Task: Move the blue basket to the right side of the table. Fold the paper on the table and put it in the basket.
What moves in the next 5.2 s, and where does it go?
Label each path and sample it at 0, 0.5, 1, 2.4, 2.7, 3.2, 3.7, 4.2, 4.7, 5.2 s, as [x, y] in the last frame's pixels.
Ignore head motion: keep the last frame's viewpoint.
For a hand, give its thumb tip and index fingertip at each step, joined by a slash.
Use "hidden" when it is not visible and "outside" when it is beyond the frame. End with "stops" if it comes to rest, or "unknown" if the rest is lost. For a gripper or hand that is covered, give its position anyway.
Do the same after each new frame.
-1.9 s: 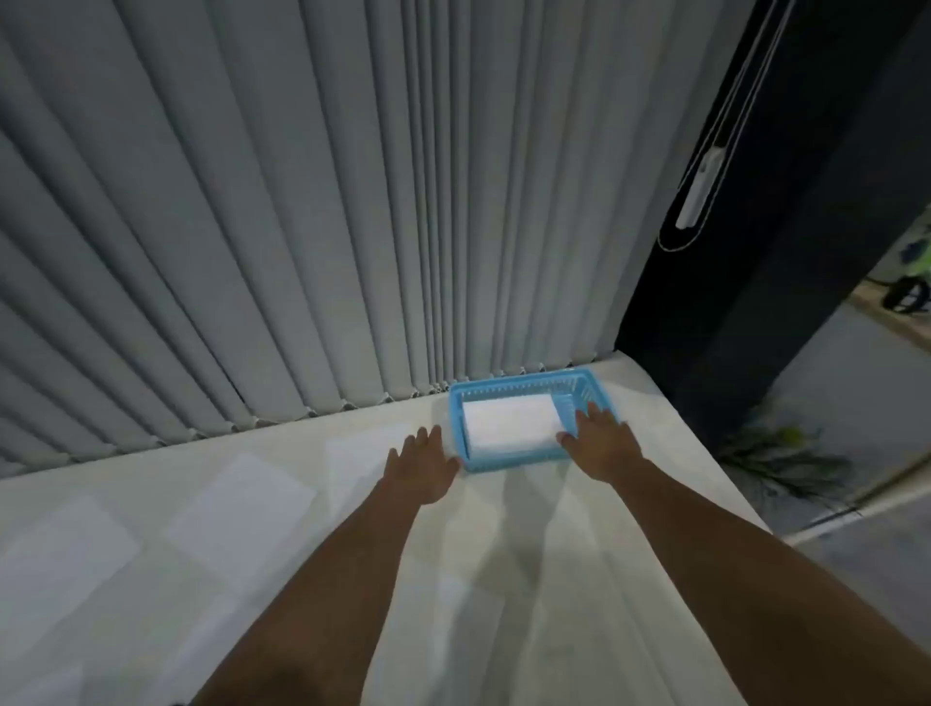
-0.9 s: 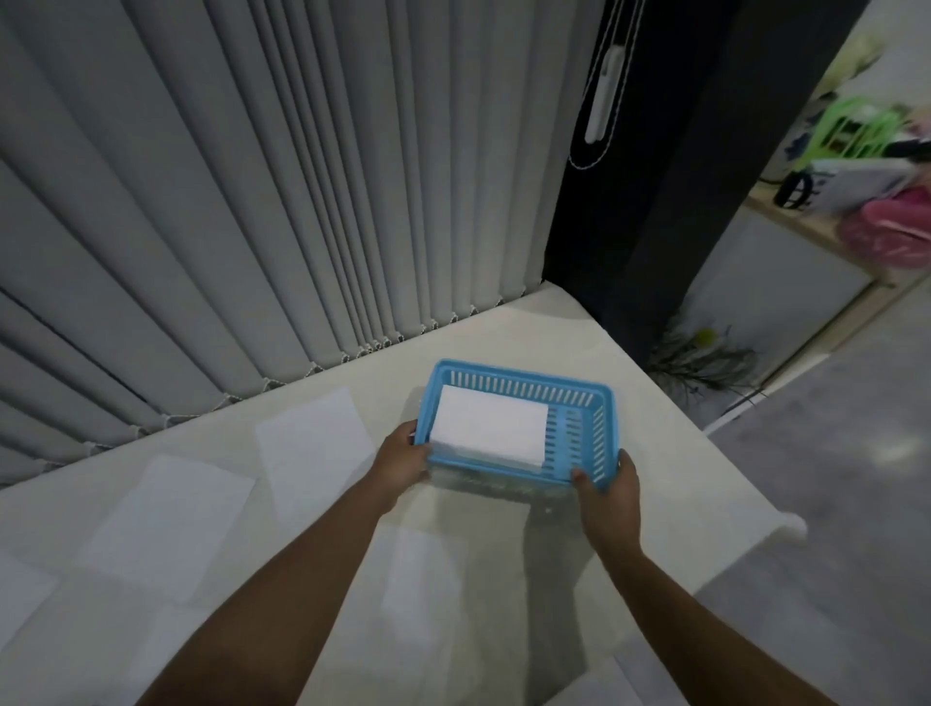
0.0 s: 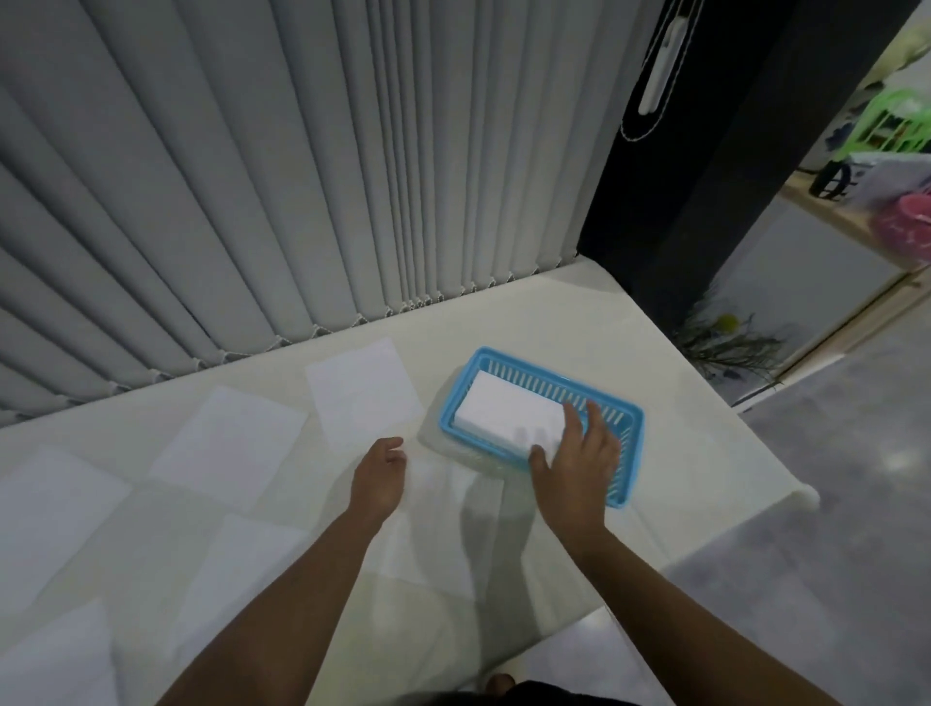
white paper sheet: [433, 524] [433, 524] [423, 532] [408, 489] [407, 444] [478, 397] [518, 410] stops
left hand: [398, 456]/[400, 443] [368, 545]/[354, 529] [352, 545]/[356, 543] [394, 489]/[382, 491] [409, 455]/[404, 442] [422, 392]/[422, 389] [458, 390]/[465, 392] [442, 403]/[460, 388] [445, 403]/[460, 387] [449, 399]/[453, 390]
right hand: [536, 448]/[568, 406] [409, 470]/[381, 446] [401, 464]/[394, 463] [459, 486]/[458, 477] [433, 459]/[433, 462] [508, 426]/[528, 430] [567, 430]/[567, 432] [562, 432]/[564, 435] [565, 425]/[563, 432] [550, 428]/[563, 409]

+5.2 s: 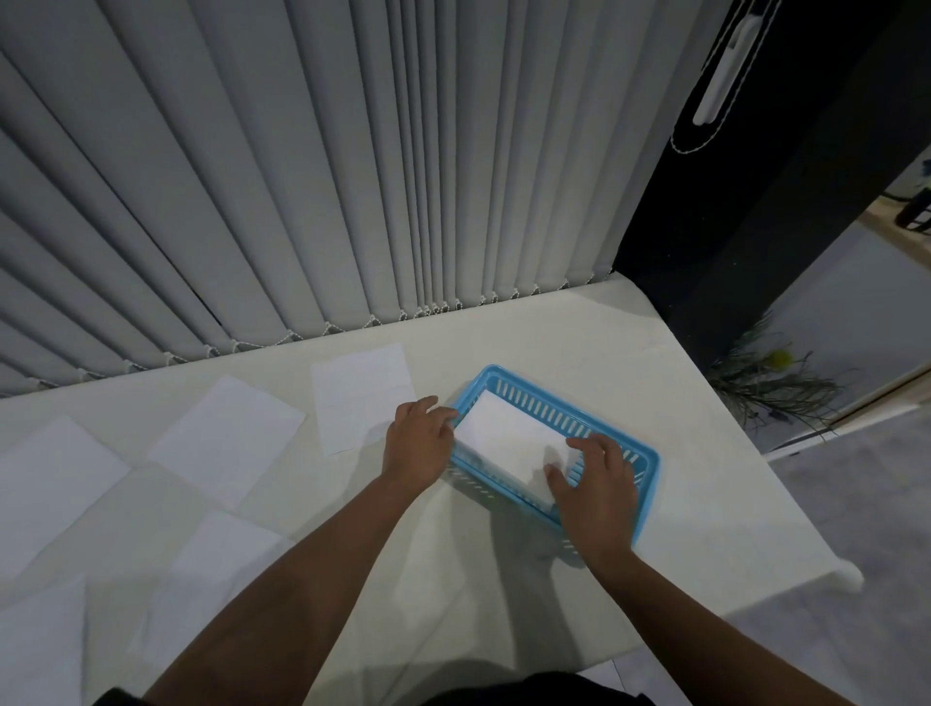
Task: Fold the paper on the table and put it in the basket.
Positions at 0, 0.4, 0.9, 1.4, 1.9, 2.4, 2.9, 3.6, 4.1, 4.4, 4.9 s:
white paper sheet: [364, 396] [364, 396] [364, 396] [375, 392] [375, 401] [380, 419] [394, 417] [420, 376] [523, 428] [526, 445] [519, 442]
left hand: [446, 419]/[453, 408] [362, 416]/[365, 406] [335, 382]/[331, 374] [335, 382]/[323, 356] [343, 390]/[340, 390] [359, 410]/[356, 418] [364, 408]/[360, 406] [422, 395]/[416, 392] [443, 399]/[447, 396] [442, 414]/[461, 411] [430, 416]/[463, 411]
right hand: [550, 465]/[568, 445] [460, 402]/[454, 390] [400, 363]/[400, 348] [397, 357]/[398, 341] [399, 357]/[390, 361] [391, 415]/[417, 417] [414, 413]/[423, 414] [444, 420]/[447, 436] [556, 459]/[576, 470] [569, 475]/[583, 494] [562, 466]/[566, 485]

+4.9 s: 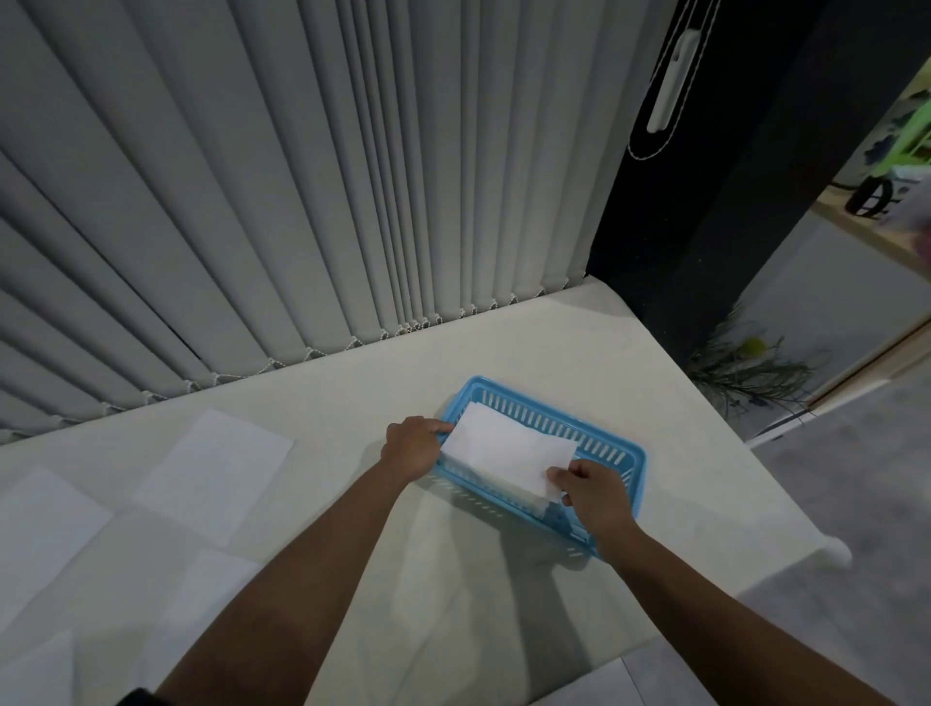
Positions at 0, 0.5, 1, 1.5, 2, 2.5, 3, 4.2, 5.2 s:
blue plastic basket: [540, 464] [540, 464] [540, 464] [540, 464] [540, 464] [536, 464] [436, 486] [394, 495] [394, 495]
white paper sheet: [508, 450] [504, 449] [505, 451] [507, 451] [504, 449] [394, 474] stops
white paper sheet: [196, 611] [196, 611] [196, 611] [196, 611] [196, 611] [196, 611] [196, 611] [196, 611] [140, 688]
left hand: [418, 432]/[450, 424] [416, 431]/[449, 426] [422, 429]/[452, 426] [430, 426]/[450, 405] [460, 428]/[453, 408] [445, 425]/[449, 433] [332, 451]/[338, 460] [163, 650]/[132, 631] [111, 663]/[116, 656]
right hand: [552, 470]/[557, 489] [543, 467]/[555, 487] [547, 468]/[557, 486] [550, 465]/[564, 464] [517, 479]/[556, 440] [590, 476]/[625, 473] [480, 499]/[520, 481] [276, 580]/[262, 559] [178, 581]/[180, 580]

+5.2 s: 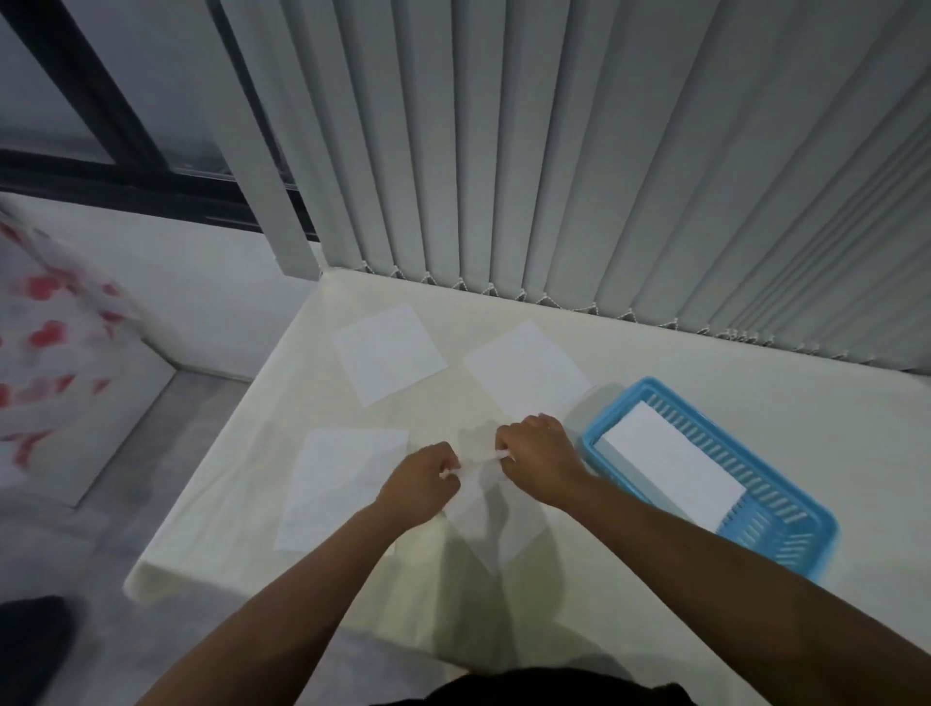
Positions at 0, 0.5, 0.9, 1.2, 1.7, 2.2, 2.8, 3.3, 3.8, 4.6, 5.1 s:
white paper sheet: [492, 509] [512, 520] [522, 513] [521, 500] [536, 414] [673, 412] [684, 462] [677, 461] [677, 459] [674, 453] [665, 455]
left hand: [452, 475]/[455, 472] [513, 512]/[497, 498] [512, 495]/[501, 474] [514, 476]/[498, 482] [527, 419]/[530, 406] [606, 378]/[614, 382] [585, 411]/[614, 419] [587, 411]/[615, 419] [594, 422]/[614, 412] [635, 448]/[635, 411] [627, 430]/[616, 391]
right hand: [506, 446]/[501, 445] [551, 502]/[545, 487] [569, 551]/[564, 515] [566, 523]/[559, 506] [546, 456]/[546, 462] [683, 465]/[684, 489] [727, 516]/[730, 533] [718, 509]/[717, 529] [719, 500]/[717, 510] [676, 479]/[704, 459] [674, 472]/[699, 458]

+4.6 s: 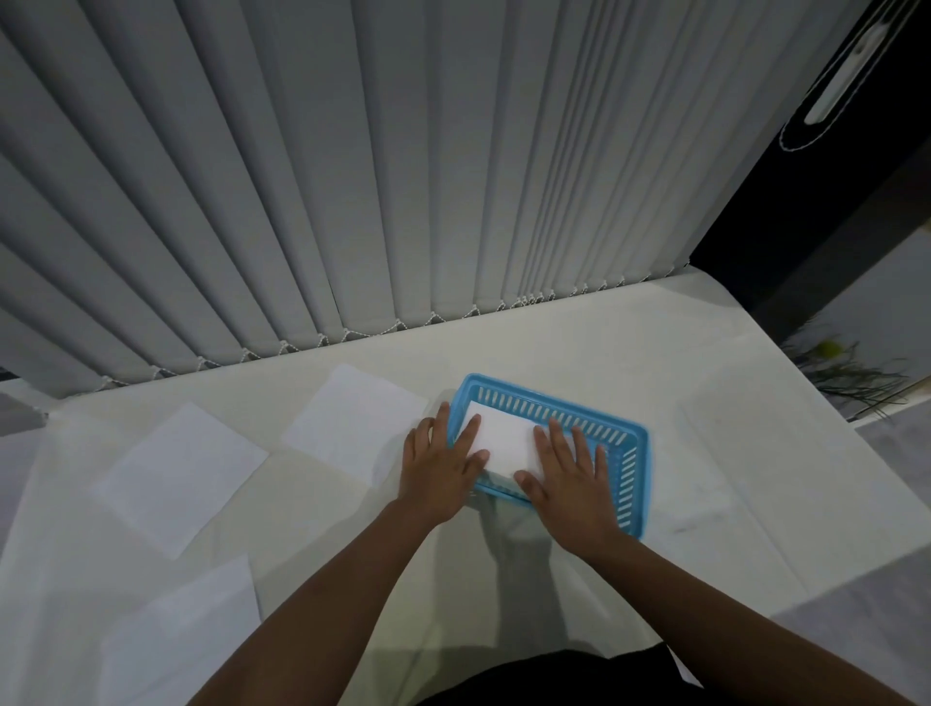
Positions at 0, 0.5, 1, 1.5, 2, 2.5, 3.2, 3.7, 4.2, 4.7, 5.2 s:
white paper sheet: [354, 422] [354, 422] [354, 422] [354, 422] [361, 428] [379, 429] [372, 412] [444, 424] [530, 450] [527, 447] [522, 449]
left hand: [481, 450]/[470, 413] [466, 441]/[444, 403] [328, 432]/[297, 415] [319, 431]/[302, 403] [341, 437]/[334, 416] [356, 431]/[341, 420] [374, 424]/[370, 405] [421, 419]/[419, 411] [444, 414]/[449, 419] [437, 418]/[460, 425] [447, 420]/[453, 425]
right hand: [521, 467]/[540, 429] [518, 460]/[536, 430] [397, 397]/[394, 372] [350, 401]/[336, 368] [379, 387]/[352, 379] [414, 415]/[401, 411] [408, 423]/[415, 451] [489, 444]/[497, 453] [578, 457]/[584, 468] [576, 457]/[582, 466] [567, 454]/[573, 464]

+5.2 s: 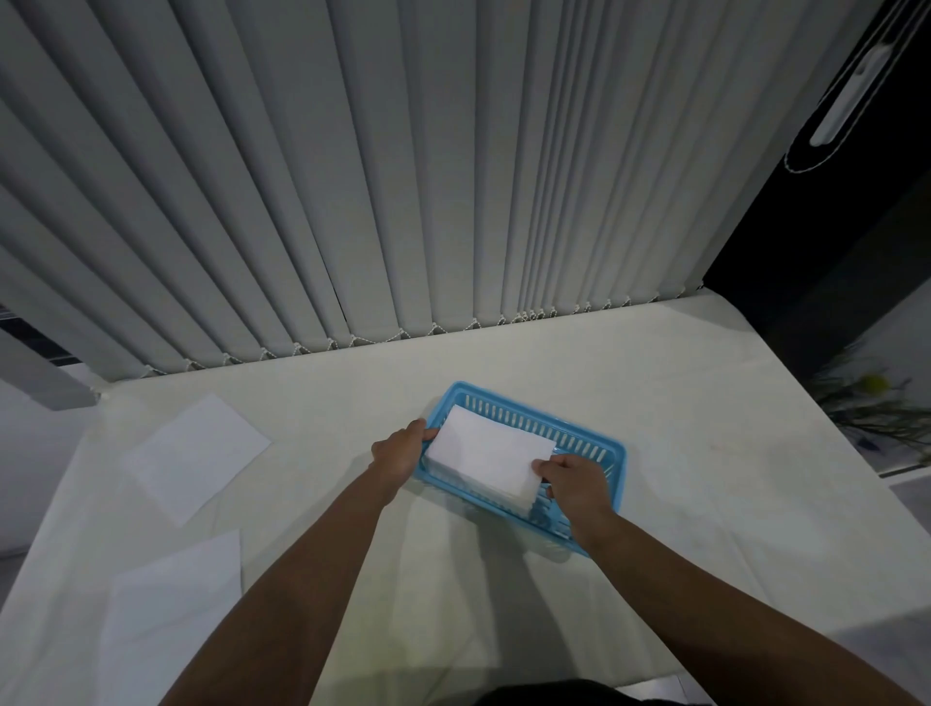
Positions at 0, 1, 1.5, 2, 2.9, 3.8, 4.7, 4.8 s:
blue plastic basket: [519, 464] [519, 464] [524, 468] [492, 470] [364, 510] stops
white paper sheet: [489, 454] [484, 454] [460, 456] stops
white paper sheet: [167, 617] [167, 617] [167, 617] [167, 617] [167, 617] [194, 619] [195, 614] [199, 613]
left hand: [424, 422]/[433, 428] [435, 424]/[426, 435] [427, 421]/[428, 425] [400, 439]/[402, 439] [261, 481]/[261, 467] [140, 596]/[139, 555] [143, 601]/[153, 589] [151, 600]/[155, 584]
right hand: [534, 462]/[538, 473] [527, 478]/[539, 444] [597, 477]/[632, 458] [546, 466]/[581, 451] [405, 524]/[468, 493] [202, 567]/[204, 530] [235, 599]/[228, 577] [239, 605]/[225, 573]

